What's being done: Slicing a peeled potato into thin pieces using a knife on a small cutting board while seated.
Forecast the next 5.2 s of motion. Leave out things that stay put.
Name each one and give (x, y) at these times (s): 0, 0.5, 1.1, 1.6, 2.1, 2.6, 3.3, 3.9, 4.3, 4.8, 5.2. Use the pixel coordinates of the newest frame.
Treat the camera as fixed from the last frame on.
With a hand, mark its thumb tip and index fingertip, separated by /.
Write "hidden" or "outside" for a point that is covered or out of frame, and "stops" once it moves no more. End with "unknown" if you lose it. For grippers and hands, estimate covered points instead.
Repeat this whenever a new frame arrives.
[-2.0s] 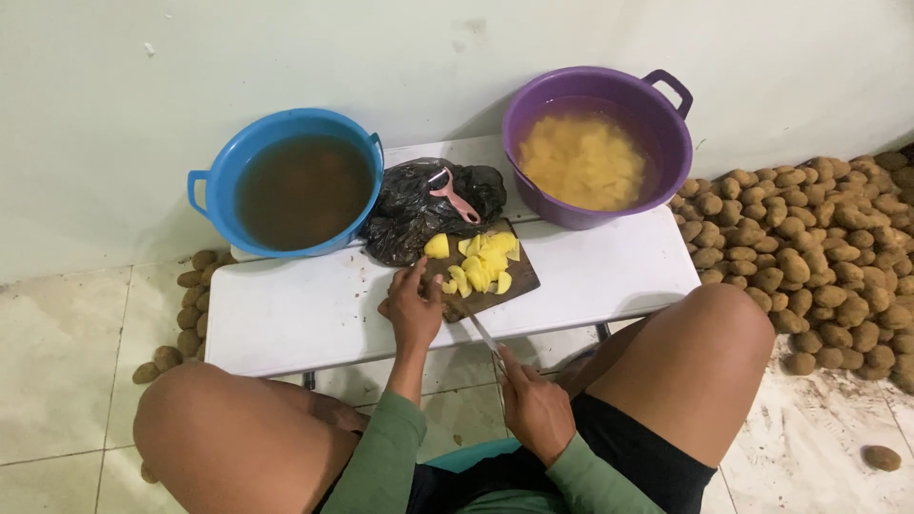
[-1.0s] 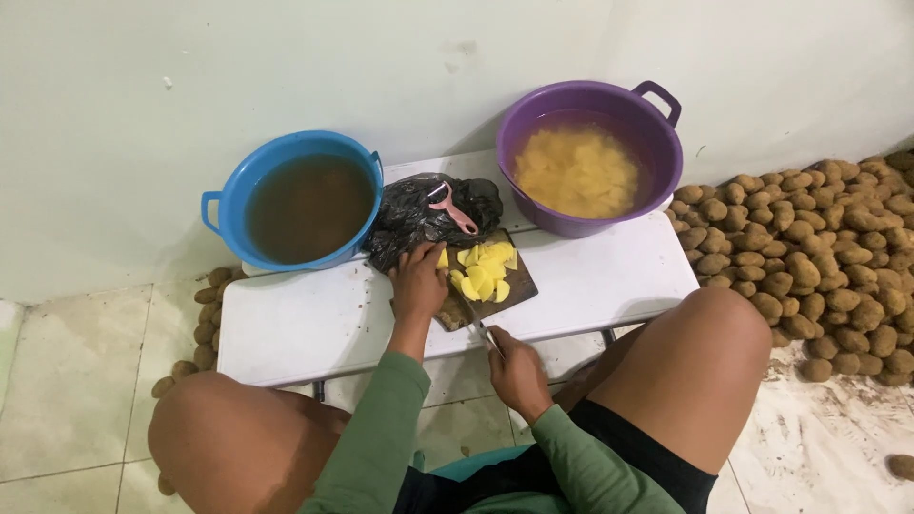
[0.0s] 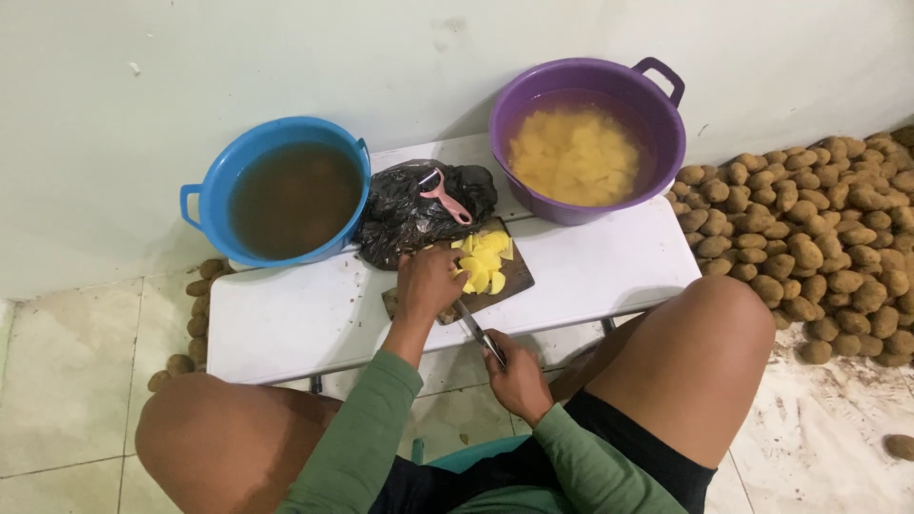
kitchen knife: (474, 327) (471, 326) (471, 326) (472, 328) (474, 327) (507, 306) stops
small peeled potato wedge: hidden hidden hidden hidden (441, 270) (447, 272) (439, 277) (429, 286) hidden hidden hidden
left hand: (463, 274)/(462, 255) (466, 263)/(465, 258) (474, 283)/(474, 268) (476, 284)/(477, 267) (430, 273)/(425, 269) (468, 291)/(449, 289) (432, 284)/(441, 291) (410, 280)/(416, 279) (446, 263)/(447, 238) (467, 276)/(459, 269) (456, 262)/(454, 261)
right hand: (489, 349)/(485, 334) (488, 350)/(483, 334) (487, 350)/(482, 334) (485, 349)/(482, 334) (494, 355)/(490, 336) (523, 339)/(520, 318) stops

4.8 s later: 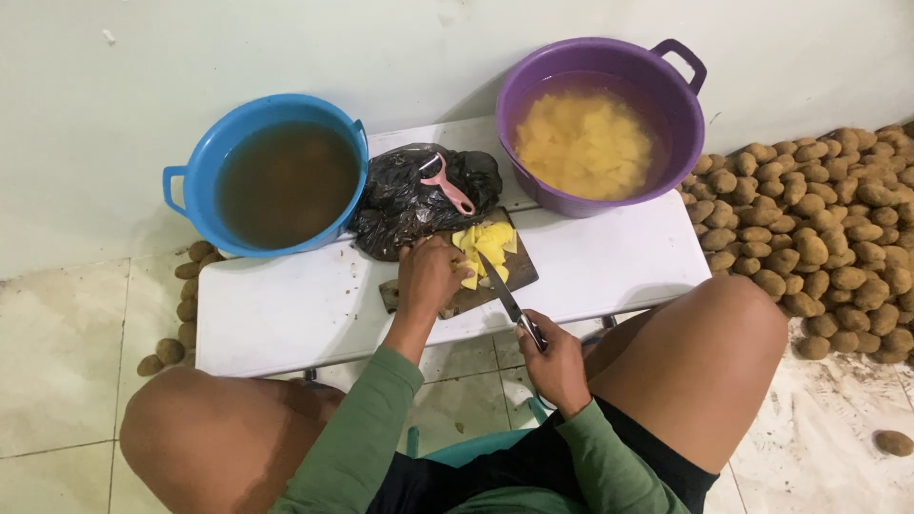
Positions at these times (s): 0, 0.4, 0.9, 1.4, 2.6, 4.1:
kitchen knife: (510, 301) (512, 301) (511, 300) (510, 301) (501, 305) (444, 301)
left hand: (469, 269)/(462, 261) (458, 254)/(457, 253) (450, 247)/(458, 236) (468, 270)/(467, 264) (434, 296)/(423, 266) (428, 290)/(428, 274)
right hand: (523, 332)/(523, 312) (523, 330)/(523, 311) (525, 330)/(525, 312) (523, 330)/(524, 311) (514, 335)/(515, 315) (464, 351)/(454, 307)

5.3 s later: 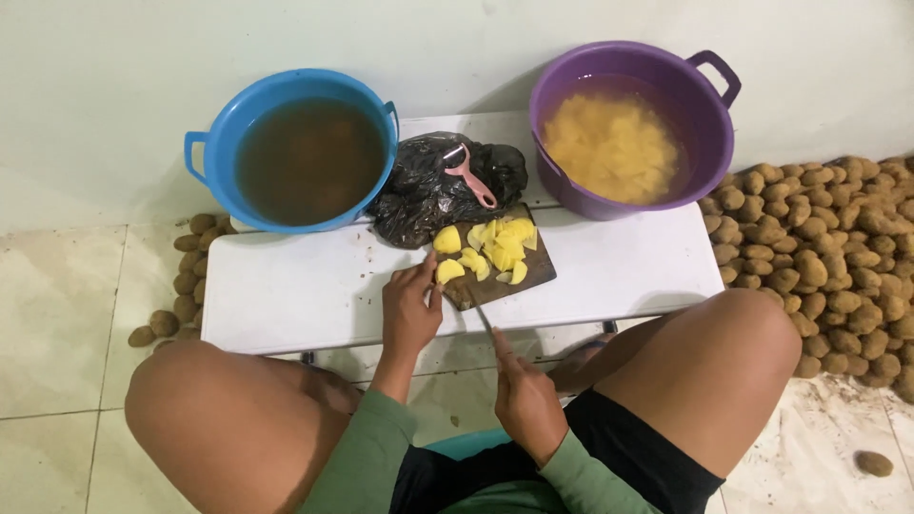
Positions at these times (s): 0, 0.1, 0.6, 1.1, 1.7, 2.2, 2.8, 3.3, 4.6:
kitchen knife: (483, 318) (484, 315) (472, 291) (479, 291) (480, 295) (480, 294) (471, 276) stops
large peeled potato chunk: (447, 240) (447, 240) (447, 240) (451, 239) (446, 255) (448, 268) (456, 266) stops
left hand: (438, 286)/(432, 251) (423, 283)/(420, 246) (422, 284)/(417, 248) (438, 260)/(437, 238) (432, 263)/(439, 238) (440, 278)/(445, 252) (450, 275)/(451, 253) stops
right hand: (500, 371)/(499, 330) (497, 368)/(496, 325) (490, 350)/(483, 303) (495, 342)/(493, 299) (493, 340)/(490, 300) (496, 340)/(495, 298) (488, 326)/(480, 282) (480, 325)/(475, 280) (480, 327)/(475, 282)

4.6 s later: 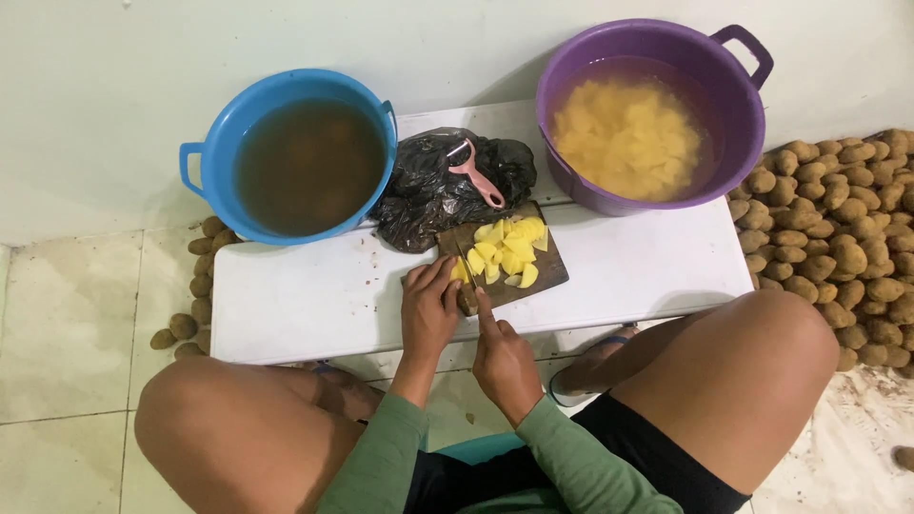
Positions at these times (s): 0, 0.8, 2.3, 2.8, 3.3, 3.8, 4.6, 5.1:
kitchen knife: (471, 280) (468, 274) (473, 279) (469, 273) (480, 288) (475, 286) (471, 280) (484, 295)
right hand: (487, 336)/(481, 290) (481, 330)/(475, 286) (487, 333)/(482, 289) (482, 326)/(475, 283) (499, 340)/(490, 296) (483, 334)/(479, 292) (482, 328)/(475, 288) (506, 342)/(490, 301)

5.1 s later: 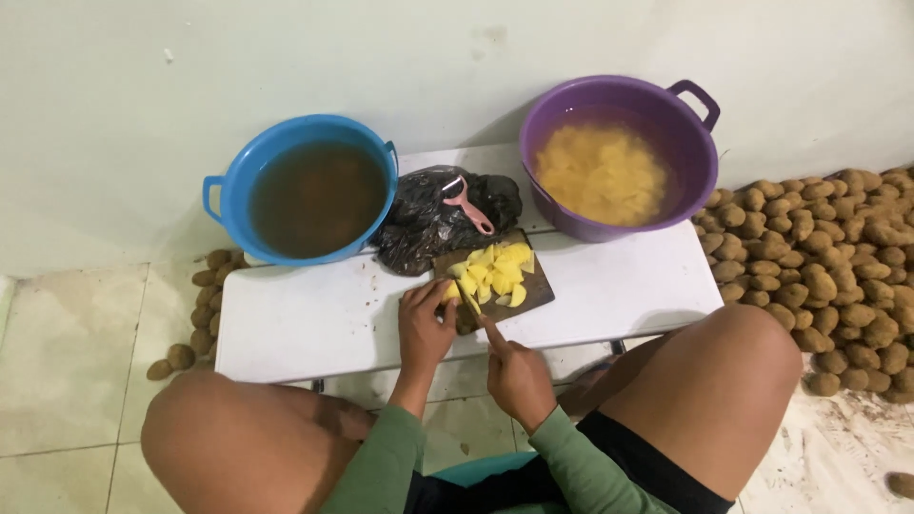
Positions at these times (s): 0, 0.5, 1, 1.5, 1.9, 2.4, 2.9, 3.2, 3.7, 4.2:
left hand: (454, 298)/(449, 280) (457, 300)/(449, 280) (453, 302)/(450, 283) (467, 290)/(472, 268) (451, 302)/(447, 286) stops
right hand: (498, 356)/(482, 317) (487, 349)/(477, 311) (486, 348)/(475, 309) (501, 338)/(491, 302) (481, 345)/(474, 306) (475, 344)/(467, 304) (471, 339)/(463, 302) (486, 353)/(477, 314) (481, 351)/(476, 311) (474, 352)/(469, 311)

